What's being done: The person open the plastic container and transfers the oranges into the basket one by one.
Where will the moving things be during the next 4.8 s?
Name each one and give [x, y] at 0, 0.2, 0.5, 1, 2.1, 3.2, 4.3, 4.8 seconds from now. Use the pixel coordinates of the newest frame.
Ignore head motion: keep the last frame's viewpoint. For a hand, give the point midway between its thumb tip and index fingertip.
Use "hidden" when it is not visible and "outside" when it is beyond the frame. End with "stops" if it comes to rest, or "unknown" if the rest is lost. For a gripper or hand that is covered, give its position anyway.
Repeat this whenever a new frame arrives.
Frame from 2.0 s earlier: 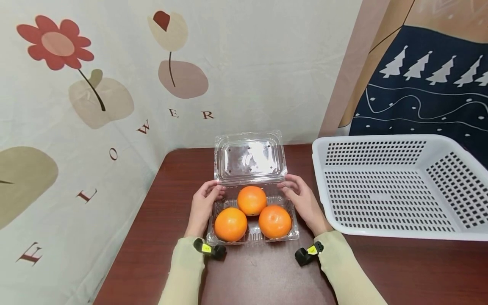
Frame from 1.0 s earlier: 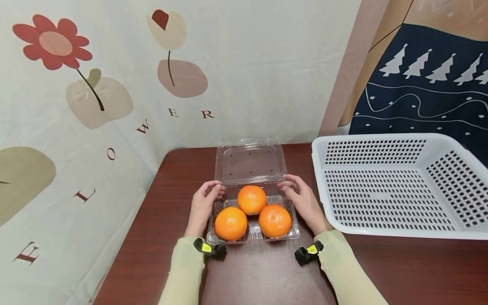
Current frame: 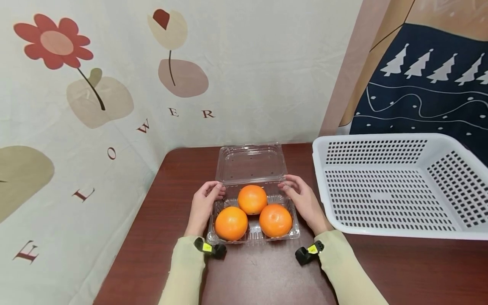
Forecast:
right hand: [277, 182] [277, 182] [277, 182] [278, 182] [278, 181] [284, 176] [272, 180] [265, 186]

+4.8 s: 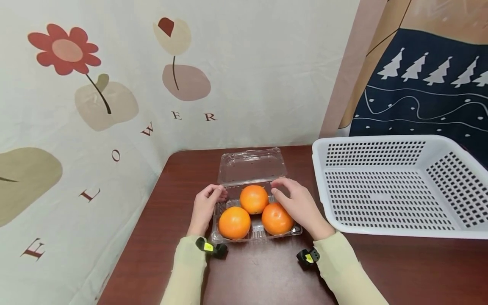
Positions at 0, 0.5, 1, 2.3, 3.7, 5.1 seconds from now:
right hand: [265, 188] [260, 193] [256, 197] [252, 219] stops

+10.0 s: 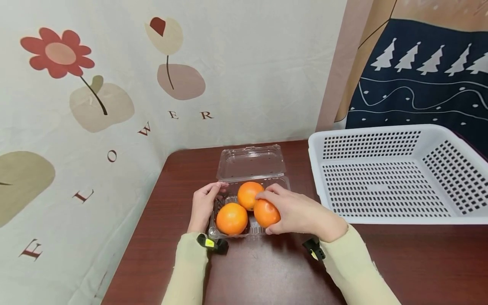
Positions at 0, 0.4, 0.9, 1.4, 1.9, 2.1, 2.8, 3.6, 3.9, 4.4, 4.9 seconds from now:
orange: [269, 213] [270, 205] [273, 197] [276, 191] [283, 184] [285, 183] [300, 180] [313, 181] [318, 179] [322, 175] [329, 167]
right hand: [254, 216] [256, 207] [259, 201] [262, 193] [268, 187] [270, 186] [286, 183] [298, 184] [304, 183] [307, 178] [314, 171]

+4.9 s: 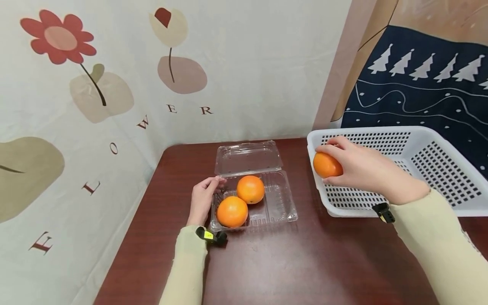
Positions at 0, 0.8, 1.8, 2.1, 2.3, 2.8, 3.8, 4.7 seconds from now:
orange: [329, 164] [335, 163] [358, 168] [367, 168] [371, 165] [378, 164] [386, 165] [381, 164]
right hand: [315, 167] [320, 167] [342, 169] [349, 164] [352, 161] [359, 158] [366, 165] [362, 164]

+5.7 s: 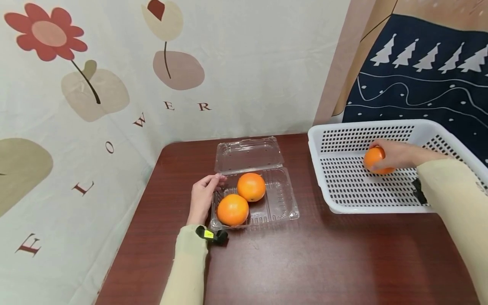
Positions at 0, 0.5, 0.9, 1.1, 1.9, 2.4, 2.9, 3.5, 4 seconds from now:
orange: [380, 159] [381, 162] [383, 166] [385, 168] [380, 173] [378, 175] stops
right hand: [363, 159] [363, 157] [365, 160] [369, 165] [364, 168] [362, 171] [359, 176] [355, 177] [355, 175]

